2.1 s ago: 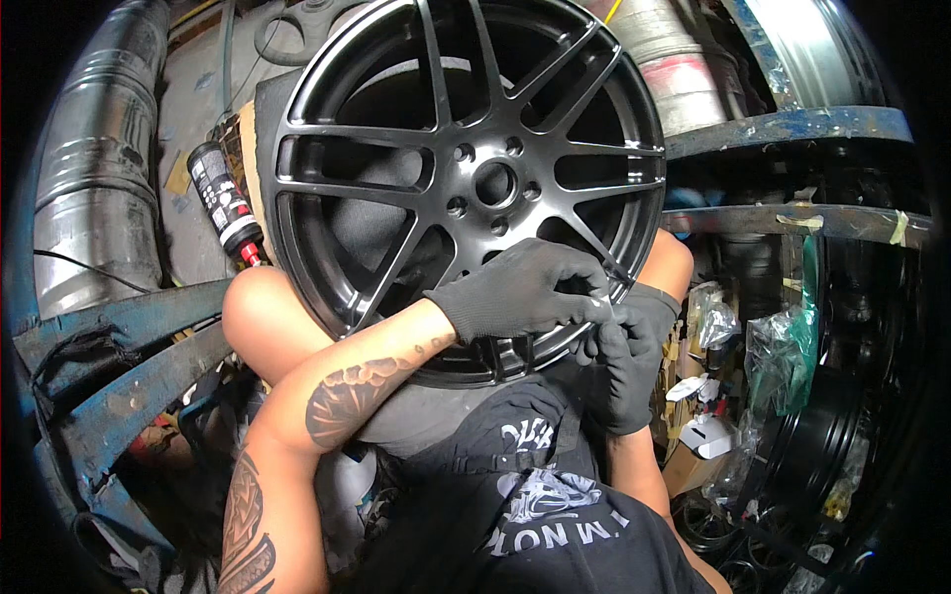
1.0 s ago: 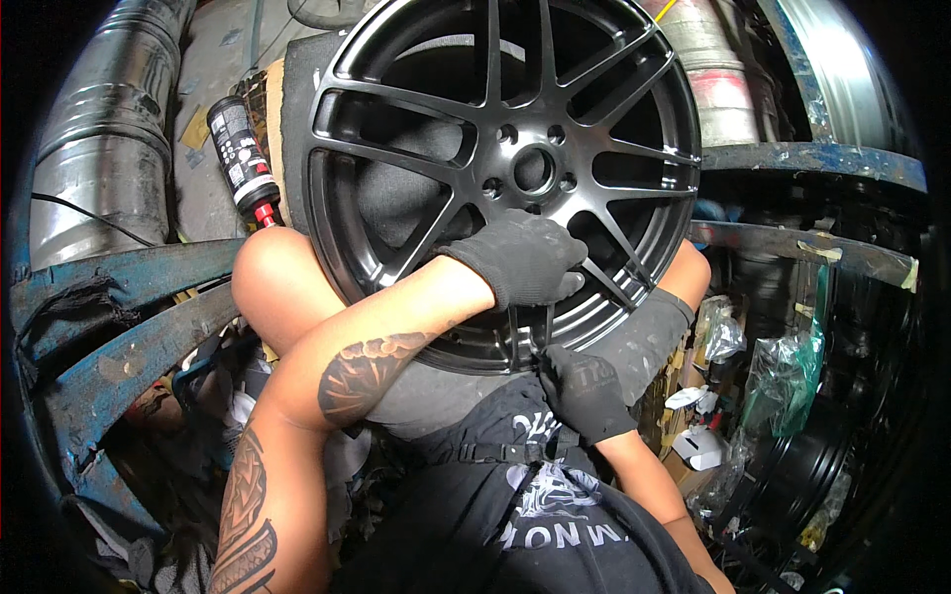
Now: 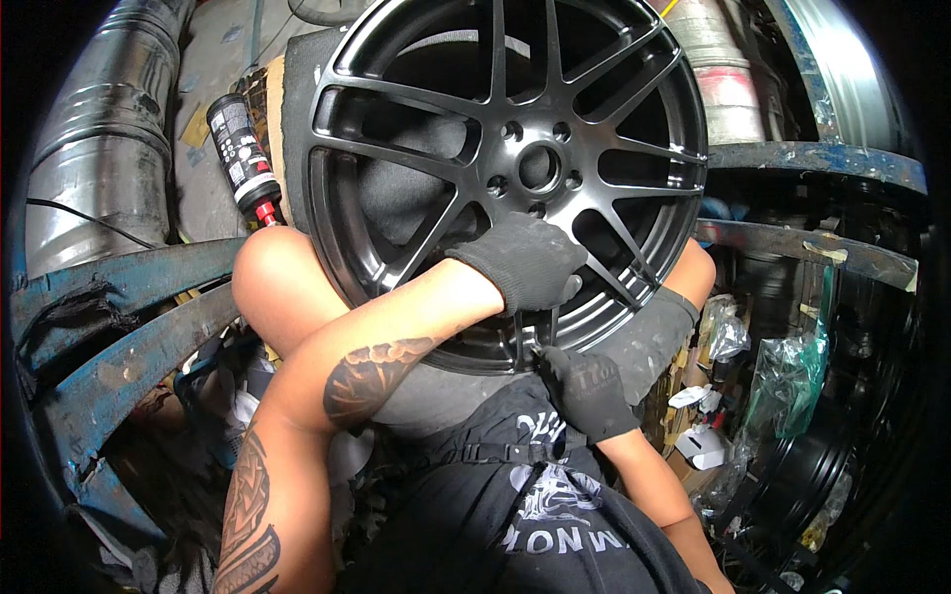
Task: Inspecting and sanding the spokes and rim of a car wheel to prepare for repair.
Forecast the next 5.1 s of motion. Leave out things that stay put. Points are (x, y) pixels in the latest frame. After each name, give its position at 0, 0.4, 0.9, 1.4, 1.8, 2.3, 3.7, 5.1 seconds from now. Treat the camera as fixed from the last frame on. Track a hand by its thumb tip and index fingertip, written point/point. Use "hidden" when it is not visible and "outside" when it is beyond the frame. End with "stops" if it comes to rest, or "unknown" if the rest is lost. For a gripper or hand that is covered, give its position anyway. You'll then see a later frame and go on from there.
small folded grey sandpaper: (538, 350) (541, 354) (536, 351) (538, 354) (544, 347) (540, 350) (603, 296) (634, 273)
left hand: (570, 286)/(559, 267) (574, 291)/(562, 270) (564, 285)/(555, 267) (566, 282)/(557, 265) (566, 283)/(556, 264) (567, 287)/(559, 270) (602, 297)/(587, 278) (612, 305)/(649, 248)
right hand: (551, 374)/(549, 352) (556, 378)/(551, 355) (549, 376)/(545, 351) (554, 373)/(548, 359) (554, 368)/(550, 351) (552, 369)/(544, 352) (601, 300)/(585, 303) (626, 260)/(614, 257)

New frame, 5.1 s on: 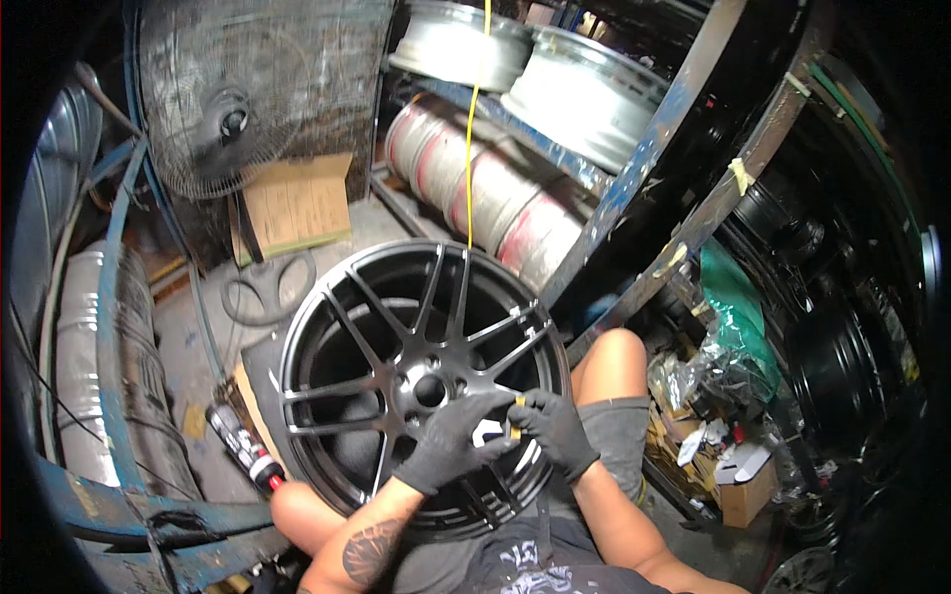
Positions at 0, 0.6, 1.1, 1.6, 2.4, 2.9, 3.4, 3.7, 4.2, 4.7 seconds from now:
small folded grey sandpaper: (519, 416) (506, 406) (492, 416) (497, 412) (533, 428) (521, 499) (520, 500) stops
small yellow sanding stick: (519, 404) (516, 396) (491, 411) (491, 406) hidden hidden hidden hidden hidden hidden
left hand: (513, 444)/(508, 396) (512, 431)/(498, 392) (500, 420)/(493, 403) (503, 423)/(495, 414) (523, 429)/(521, 428) (502, 412)/(494, 395) (508, 418)/(501, 399) (509, 420)/(503, 403) stops
right hand: (509, 411)/(506, 413) (505, 405)/(509, 407) (507, 418)/(504, 411) (510, 415)/(502, 415) (540, 436)/(535, 425) (529, 511)/(528, 505) (530, 514)/(523, 501) (529, 511)/(522, 504) (534, 508)/(523, 503) (528, 513)/(518, 495)

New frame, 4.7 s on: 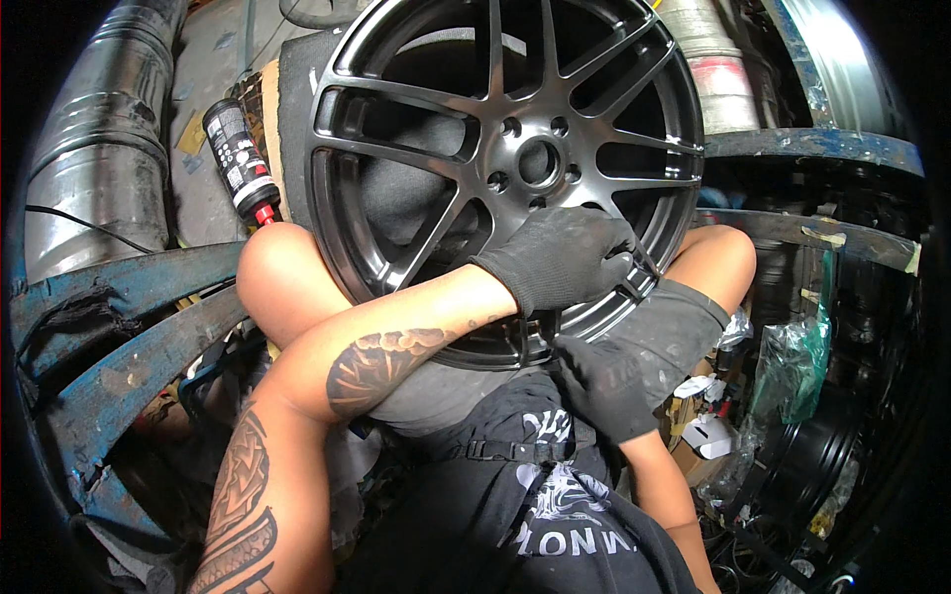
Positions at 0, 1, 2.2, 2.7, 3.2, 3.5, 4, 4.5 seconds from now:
small folded grey sandpaper: (554, 342) (546, 341) (551, 344) (549, 351) (547, 349) (552, 349) (546, 341) (638, 274)
left hand: (624, 266)/(619, 244) (618, 264)/(613, 249) (617, 267)/(614, 253) (616, 272)/(612, 261) (615, 272)/(613, 258) (617, 268)/(614, 252) (611, 267)/(608, 252) (651, 286)/(626, 266)
right hand: (559, 370)/(559, 344) (561, 368)/(550, 344) (566, 364)/(558, 345) (564, 371)/(556, 350) (571, 377)/(554, 348) (565, 378)/(551, 348) (563, 373)/(549, 346) (646, 296)/(645, 277)

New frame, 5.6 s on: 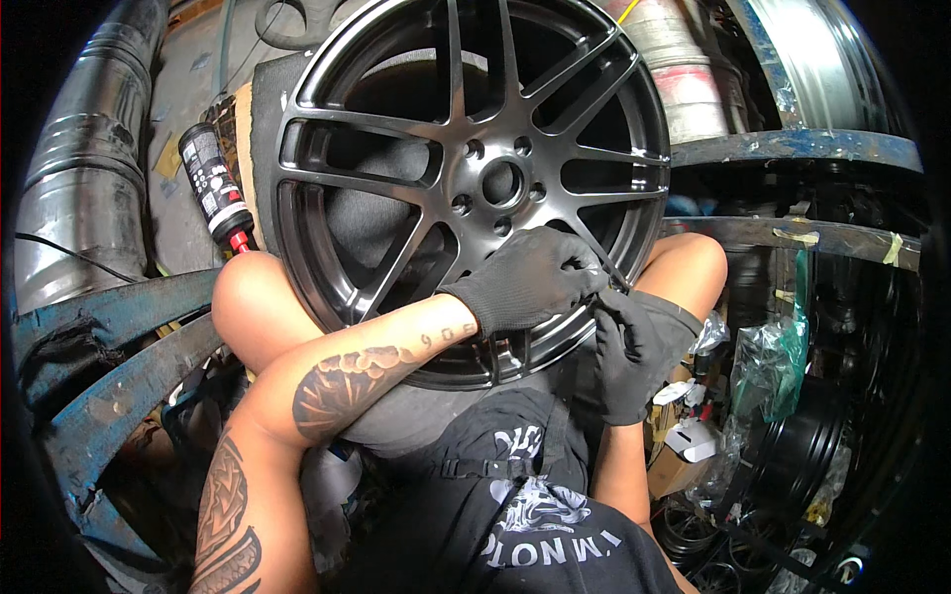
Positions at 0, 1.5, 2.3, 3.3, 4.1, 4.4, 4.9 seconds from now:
small folded grey sandpaper: (599, 290) (525, 365) (516, 366) (515, 371) (528, 368) (519, 364) (527, 368)
left hand: (605, 282)/(586, 280) (569, 303)/(570, 268) (561, 306)/(555, 282) (554, 320)/(545, 300) (552, 316)/(542, 296) (550, 314)/(540, 293) (545, 312)/(537, 297)
right hand: (600, 314)/(604, 295) (534, 388)/(522, 363) (533, 389)/(521, 368) (533, 390)/(520, 374) (542, 390)/(525, 365) stops

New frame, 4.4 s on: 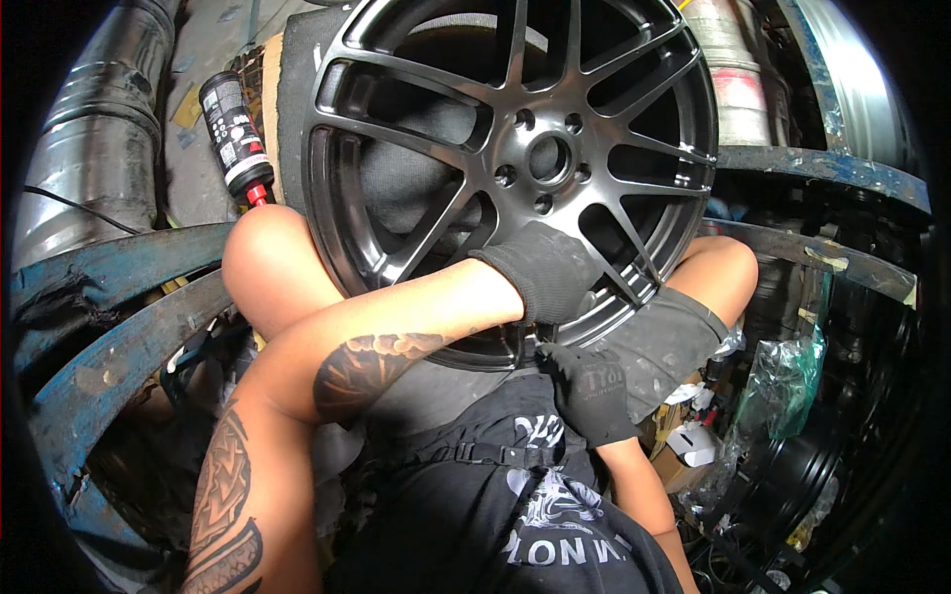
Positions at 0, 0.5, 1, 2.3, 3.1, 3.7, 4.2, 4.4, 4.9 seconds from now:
small folded grey sandpaper: (541, 349) (548, 354) (605, 342) (660, 335) (728, 255) (710, 157) (729, 162) (712, 154) (705, 156)
small yellow sanding stick: hidden hidden hidden hidden (730, 249) (714, 149) (730, 156) (714, 147) (706, 149)
left hand: (581, 302)/(572, 279) (577, 299)/(567, 282) (529, 358)/(521, 348) (541, 365)/(534, 343) (502, 306)/(528, 284) (572, 363)/(550, 322) (664, 379)/(676, 332) (621, 337)/(608, 281) (616, 336)/(603, 287)
right hand: (556, 375)/(546, 350) (556, 375)/(546, 353) (614, 361)/(614, 340) (674, 344)/(676, 329) (737, 266)/(738, 244) (728, 163)/(713, 145) (734, 177)/(730, 155) (722, 164)/(715, 143) (711, 168)/(708, 146)

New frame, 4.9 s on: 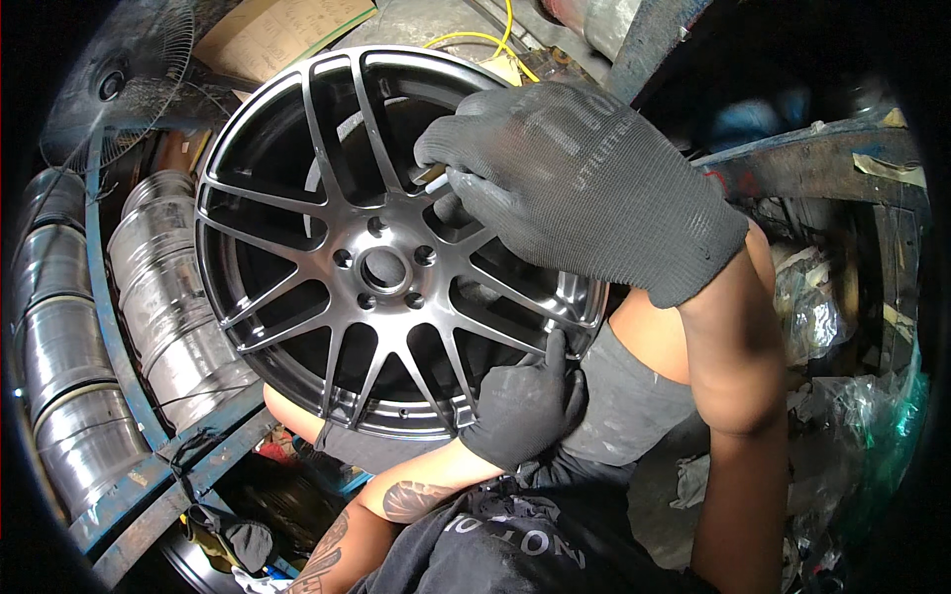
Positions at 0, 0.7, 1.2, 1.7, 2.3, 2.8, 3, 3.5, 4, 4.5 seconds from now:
small folded grey sandpaper: (437, 183) (548, 44) (531, 68) (521, 74) (530, 66) (533, 64) (521, 70) (527, 64) (541, 49) hidden
small yellow sanding stick: (429, 174) (549, 30) (528, 55) (520, 60) (528, 54) (530, 52) (521, 58) (525, 52) (538, 38) hidden
left hand: (578, 390)/(554, 334) (579, 370)/(580, 321) (622, 356)/(576, 289) (622, 274)/(569, 208) (621, 233)/(552, 168) (616, 236)/(551, 162) (609, 232)/(549, 157) (585, 178)/(523, 132) (575, 164)/(519, 135) (559, 277)/(582, 236)
right hand: (469, 181)/(451, 151) (580, 44)/(549, 26) (559, 58)/(540, 39) (551, 66)/(538, 44) (558, 57)/(543, 38) (560, 55)/(547, 45) (545, 58)/(533, 45) (551, 53)/(538, 40) (582, 42)/(537, 31) (533, 96)/(542, 27)

